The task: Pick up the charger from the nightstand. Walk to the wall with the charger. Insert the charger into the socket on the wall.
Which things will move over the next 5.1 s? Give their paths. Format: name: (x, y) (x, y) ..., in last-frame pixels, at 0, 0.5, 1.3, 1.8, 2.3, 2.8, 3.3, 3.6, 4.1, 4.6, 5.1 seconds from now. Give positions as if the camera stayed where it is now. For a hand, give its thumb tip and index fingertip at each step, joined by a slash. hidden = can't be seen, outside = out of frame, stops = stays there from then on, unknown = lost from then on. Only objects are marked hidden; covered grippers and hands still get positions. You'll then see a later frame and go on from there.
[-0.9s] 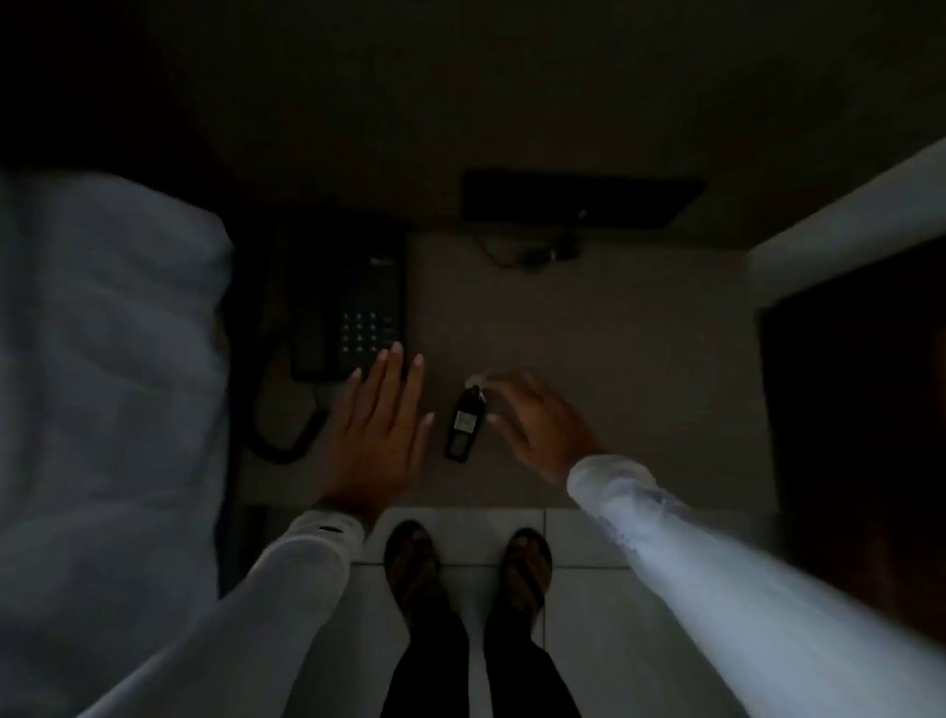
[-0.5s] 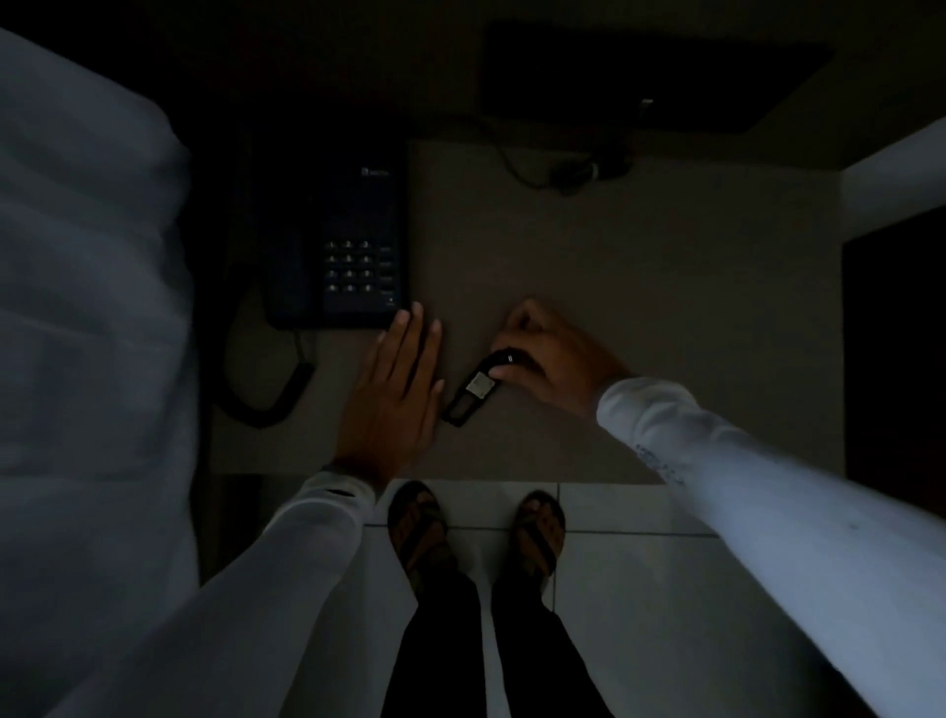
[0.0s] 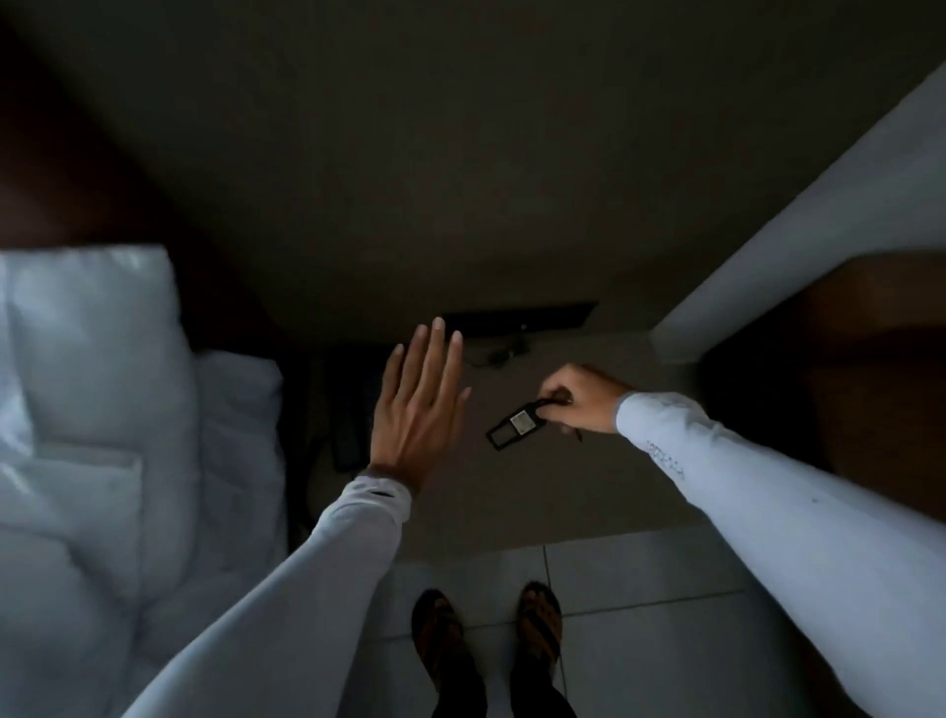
black key fob with white label and keys: (523, 422) (750, 215) hidden hidden hidden hidden hidden hidden hidden hidden hidden
left hand: (459, 381)/(445, 334) (680, 23)/outside unknown
right hand: (540, 412)/(543, 418) (805, 210)/(782, 191) unknown

